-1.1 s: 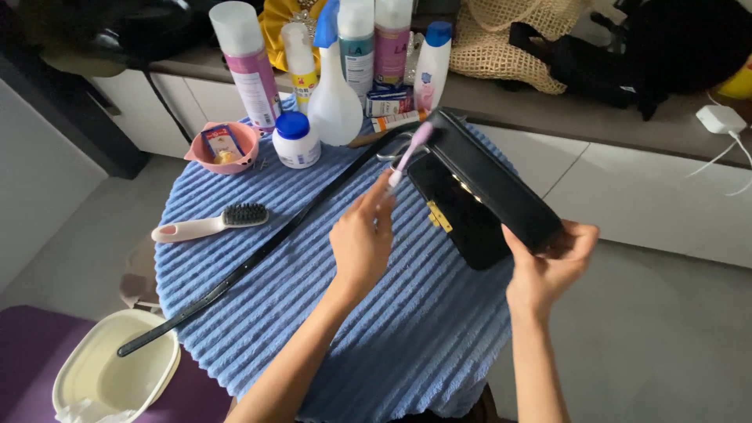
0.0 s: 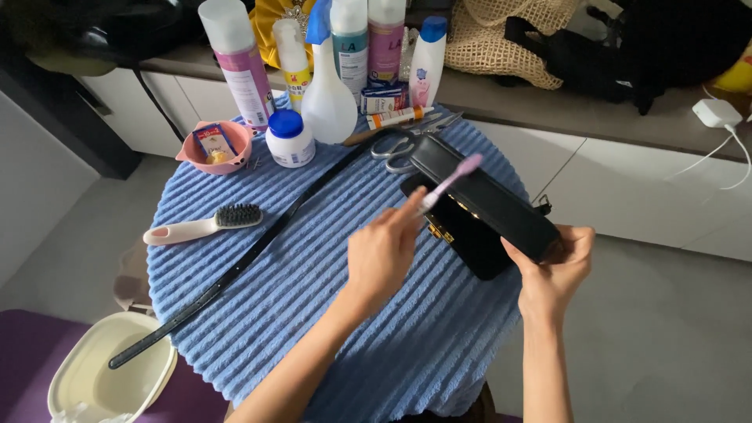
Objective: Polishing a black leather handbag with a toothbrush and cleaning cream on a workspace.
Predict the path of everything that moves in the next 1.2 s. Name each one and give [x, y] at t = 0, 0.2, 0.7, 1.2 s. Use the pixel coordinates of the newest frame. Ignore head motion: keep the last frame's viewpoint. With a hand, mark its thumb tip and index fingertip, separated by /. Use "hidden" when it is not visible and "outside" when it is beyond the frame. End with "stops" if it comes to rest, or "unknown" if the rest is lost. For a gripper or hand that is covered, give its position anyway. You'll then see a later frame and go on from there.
black leather handbag: [482, 203] [486, 202] [501, 167] [474, 173]
pink and white toothbrush: [442, 188] [405, 162] [390, 167] [383, 160]
left hand: [413, 219]/[419, 188] [392, 207]/[394, 176] [415, 205]/[382, 170] [396, 201]/[386, 215]
right hand: [500, 234]/[547, 234] [502, 233]/[548, 233] [543, 206]/[532, 204] [503, 236]/[497, 211]

